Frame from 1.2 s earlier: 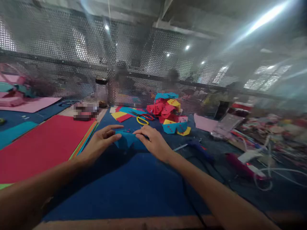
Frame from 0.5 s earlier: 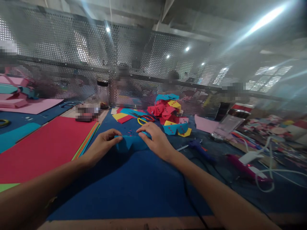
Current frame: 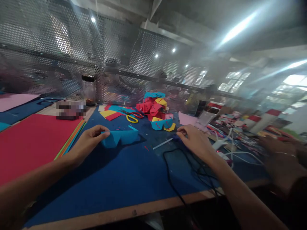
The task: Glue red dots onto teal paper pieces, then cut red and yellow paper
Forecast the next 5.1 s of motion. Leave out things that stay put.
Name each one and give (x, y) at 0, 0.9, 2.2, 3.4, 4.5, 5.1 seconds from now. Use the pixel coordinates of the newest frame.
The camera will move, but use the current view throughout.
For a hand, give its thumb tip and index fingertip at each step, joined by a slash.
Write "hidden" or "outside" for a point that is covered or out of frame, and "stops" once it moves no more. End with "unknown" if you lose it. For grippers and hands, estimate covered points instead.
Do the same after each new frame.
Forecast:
teal notched paper piece: (120, 137) (120, 138) (107, 132) stops
blue hot glue gun: (181, 138) (187, 140) (136, 135) (133, 137) (133, 137) (135, 135)
left hand: (113, 132)/(110, 134) (114, 132)/(111, 135) (99, 126)/(96, 128) stops
right hand: (179, 132)/(178, 131) (186, 140)/(188, 137) (131, 143)/(135, 144) (129, 145)/(138, 147) (130, 145)/(139, 148) (130, 143)/(138, 146)

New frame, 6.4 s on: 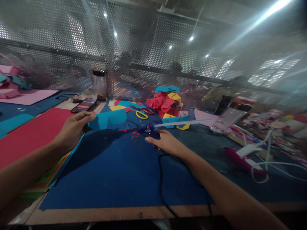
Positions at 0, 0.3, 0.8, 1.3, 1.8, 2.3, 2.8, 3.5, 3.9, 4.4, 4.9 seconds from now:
teal notched paper piece: (108, 119) (109, 120) (109, 121) (109, 121) (109, 121) (109, 121) (102, 114) (101, 112) (101, 112) (103, 114) (102, 114)
blue hot glue gun: (148, 130) (147, 131) (148, 130) (147, 131) (147, 131) (148, 130) (147, 123) (142, 124) (141, 125) (143, 127) (142, 127)
left hand: (99, 115)/(96, 116) (99, 116)/(97, 117) (100, 117)/(97, 118) (100, 117)/(97, 117) (99, 117)/(97, 117) (100, 117)/(97, 117) (92, 112)/(90, 112) (90, 109)/(87, 110) (90, 110)/(87, 110) (91, 111)/(89, 112) (92, 112)/(90, 112)
right hand: (145, 138)/(153, 144) (145, 139)/(152, 143) (146, 138)/(152, 142) (145, 138)/(152, 143) (145, 138)/(151, 143) (144, 138)/(153, 145) (141, 130)/(141, 133) (136, 130)/(137, 133) (135, 132)/(137, 135) (137, 133)/(138, 134) (136, 134)/(138, 134)

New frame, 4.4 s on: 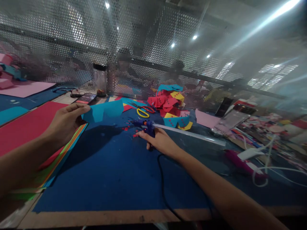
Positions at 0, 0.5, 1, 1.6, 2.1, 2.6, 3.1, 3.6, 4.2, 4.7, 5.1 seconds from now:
blue hot glue gun: (146, 126) (144, 126) (141, 128) (139, 129) (142, 127) (142, 126) stops
right hand: (139, 133)/(140, 133) (139, 134)/(139, 133) (137, 135)/(136, 133) (134, 137)/(134, 135) (136, 135)/(136, 134) (138, 133)/(137, 131) (139, 130)/(140, 130) (138, 129)/(139, 129) (137, 131)/(139, 132) stops

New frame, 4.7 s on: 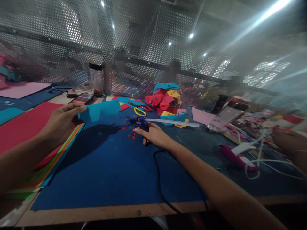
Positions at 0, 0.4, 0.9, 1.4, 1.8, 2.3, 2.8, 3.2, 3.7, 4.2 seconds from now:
teal notched paper piece: (100, 111) (100, 110) (100, 110) (100, 111) (100, 112) (107, 118) (108, 121) stops
blue hot glue gun: (139, 122) (139, 123) (143, 122) (143, 123) (145, 121) (144, 125) (137, 128) (137, 128) (137, 129) (139, 127)
left hand: (89, 107)/(86, 108) (89, 107)/(86, 108) (89, 107)/(86, 107) (90, 108)/(87, 108) (90, 109)/(88, 108) (96, 112)/(94, 113) (100, 115)/(98, 116) stops
right hand: (135, 129)/(135, 129) (134, 131)/(134, 130) (138, 130)/(138, 128) (138, 130)/(138, 129) (140, 127)/(141, 128) (136, 131)/(139, 132) (132, 135)/(139, 139) (132, 136)/(138, 139) (133, 135)/(138, 139) (133, 134)/(138, 137)

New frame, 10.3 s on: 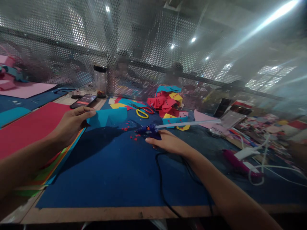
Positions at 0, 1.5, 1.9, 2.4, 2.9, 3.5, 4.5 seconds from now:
right hand: (145, 138)/(153, 147) (145, 138)/(151, 144) (145, 137)/(150, 143) (145, 134)/(151, 142) (145, 138)/(153, 146) (144, 145)/(143, 144) (144, 137)/(146, 139)

